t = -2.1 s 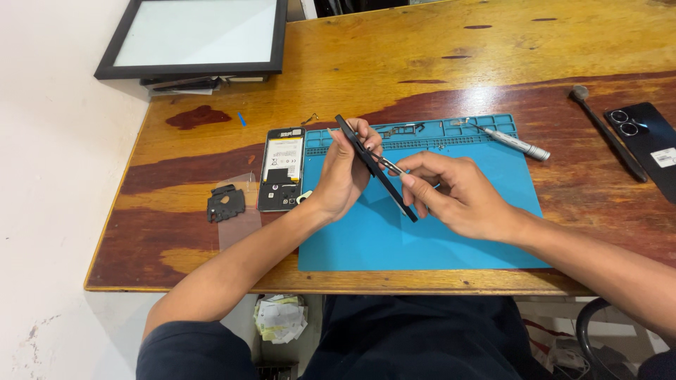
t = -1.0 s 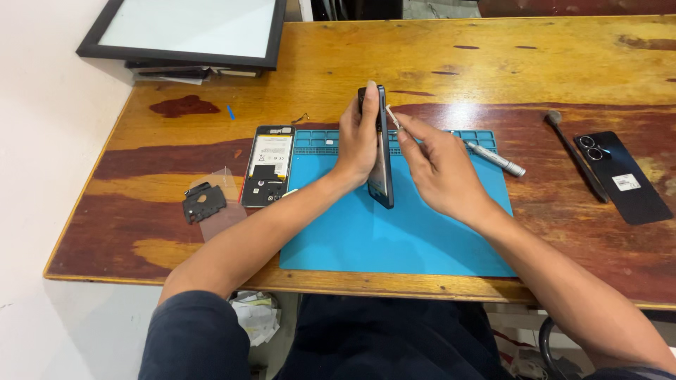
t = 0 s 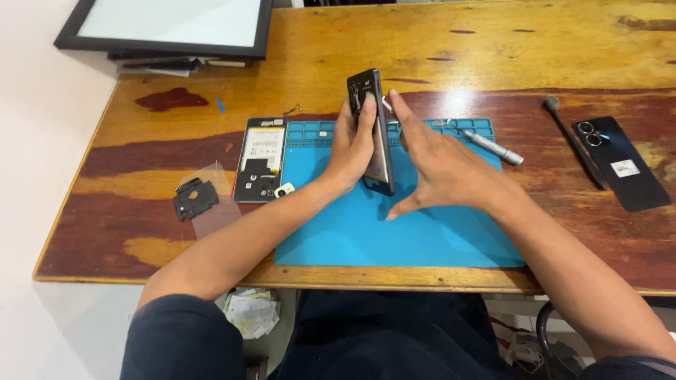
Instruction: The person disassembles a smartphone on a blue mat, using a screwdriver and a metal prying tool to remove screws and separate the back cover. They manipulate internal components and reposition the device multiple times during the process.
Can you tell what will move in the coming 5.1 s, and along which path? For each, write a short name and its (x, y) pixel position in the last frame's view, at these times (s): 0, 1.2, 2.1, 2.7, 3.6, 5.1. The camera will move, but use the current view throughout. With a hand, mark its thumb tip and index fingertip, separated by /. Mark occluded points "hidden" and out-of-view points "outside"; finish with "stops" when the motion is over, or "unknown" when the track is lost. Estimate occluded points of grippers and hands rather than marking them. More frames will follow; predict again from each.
black smartphone with exposed battery: (377, 133) (367, 122) (356, 100) (362, 120) (360, 120) (368, 118)
metal prying tool: (392, 110) (397, 158) (359, 192) (377, 148) (373, 148) (375, 172)
left hand: (369, 100)/(380, 99) (366, 80)/(374, 103) (337, 56)/(351, 95) (353, 76)/(363, 98) (348, 80)/(356, 97) (368, 70)/(387, 89)
right hand: (384, 222)/(394, 86) (370, 203)/(396, 176) (346, 206)/(374, 210) (376, 152)/(380, 174) (376, 152)/(377, 179) (353, 194)/(391, 193)

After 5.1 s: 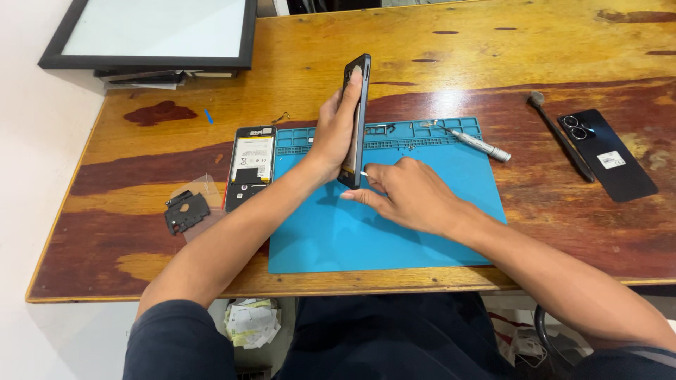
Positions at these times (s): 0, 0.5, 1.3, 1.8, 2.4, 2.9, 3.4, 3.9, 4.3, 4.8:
black smartphone with exposed battery: (358, 122) (360, 128) (363, 129) (358, 119) (346, 98) (352, 103) (349, 109) (342, 94) (341, 120) (330, 124)
metal prying tool: (368, 175) (366, 183) (367, 191) hidden hidden (414, 141) (402, 163) (408, 130) (398, 157) (377, 163)
left hand: (355, 75)/(375, 92) (364, 80)/(374, 106) (368, 82)/(375, 111) (354, 72)/(363, 105) (336, 65)/(338, 63) (321, 53)/(351, 56) (318, 50)/(367, 71) (293, 43)/(341, 37) (316, 75)/(317, 43) (308, 80)/(327, 101)
right hand: (347, 198)/(385, 196) (345, 204)/(390, 206) (345, 203)/(388, 214) (346, 192)/(373, 199) (370, 173)/(404, 164) (402, 150)/(418, 143) (387, 175)/(397, 171) (384, 150)/(387, 99) (366, 170)/(368, 131) (373, 168)/(370, 147)

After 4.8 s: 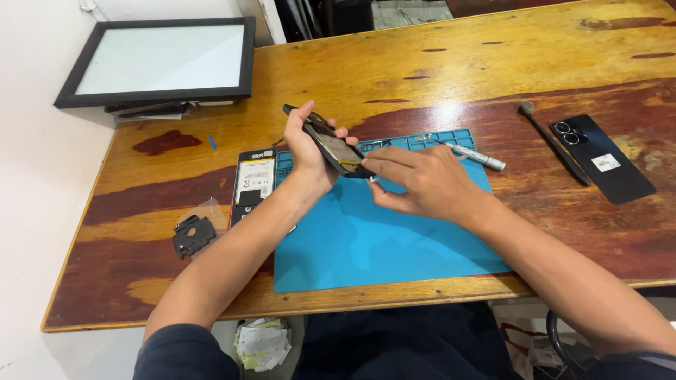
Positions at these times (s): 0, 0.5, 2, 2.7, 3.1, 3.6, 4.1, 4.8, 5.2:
black smartphone with exposed battery: (330, 142) (333, 148) (350, 161) (353, 164) (353, 164) (354, 164) (361, 167) (372, 168) (378, 172)
metal prying tool: (376, 178) (375, 189) (387, 189) (386, 184) (387, 184) (389, 184) (396, 173) (401, 167) (405, 166)
left hand: (306, 103)/(326, 121) (316, 112)/(322, 118) (310, 127)/(325, 112) (320, 129)/(329, 111) (318, 129)/(329, 112) (315, 129)/(330, 112) (325, 127)/(338, 114) (348, 132)/(351, 116) (361, 139)/(359, 122)
right hand: (373, 183)/(368, 163) (376, 191)/(364, 168) (378, 209)/(378, 188) (378, 203)/(379, 181) (377, 203)/(380, 181) (379, 201)/(381, 180) (378, 185)/(382, 169) (382, 175)/(387, 162) (387, 174)/(391, 159)

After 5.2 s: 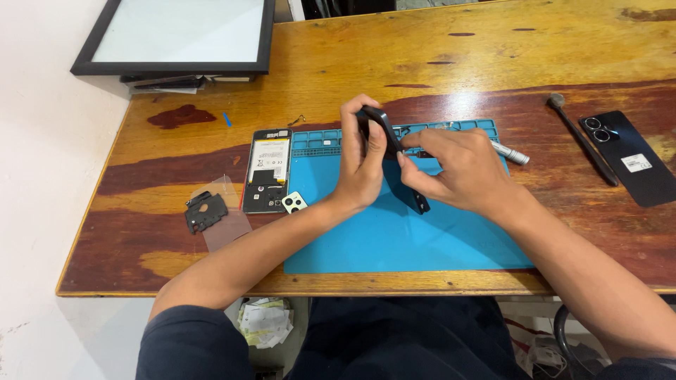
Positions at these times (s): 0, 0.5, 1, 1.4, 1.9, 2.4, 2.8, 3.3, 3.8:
black smartphone with exposed battery: (393, 158) (393, 158) (393, 159) (387, 153) (386, 153) (394, 160) (398, 161) (401, 165) (404, 168)
metal prying tool: (421, 154) (421, 157) (420, 156) (417, 158) (418, 160) (424, 155) (430, 150) (435, 153) (438, 157)
left hand: (378, 123)/(377, 106) (377, 122)/(377, 105) (376, 123)/(375, 105) (362, 113)/(367, 100) (394, 137)/(365, 95) (396, 175)/(370, 101) (425, 168)/(379, 106) (427, 178)/(388, 113) (426, 181)/(391, 121)
right hand: (403, 161)/(407, 146) (405, 163)/(405, 145) (404, 163)/(404, 144) (404, 171)/(394, 137) (410, 173)/(399, 136) (406, 168)/(407, 147) (412, 162)/(414, 140) (418, 157)/(410, 135) (421, 156)/(417, 141)

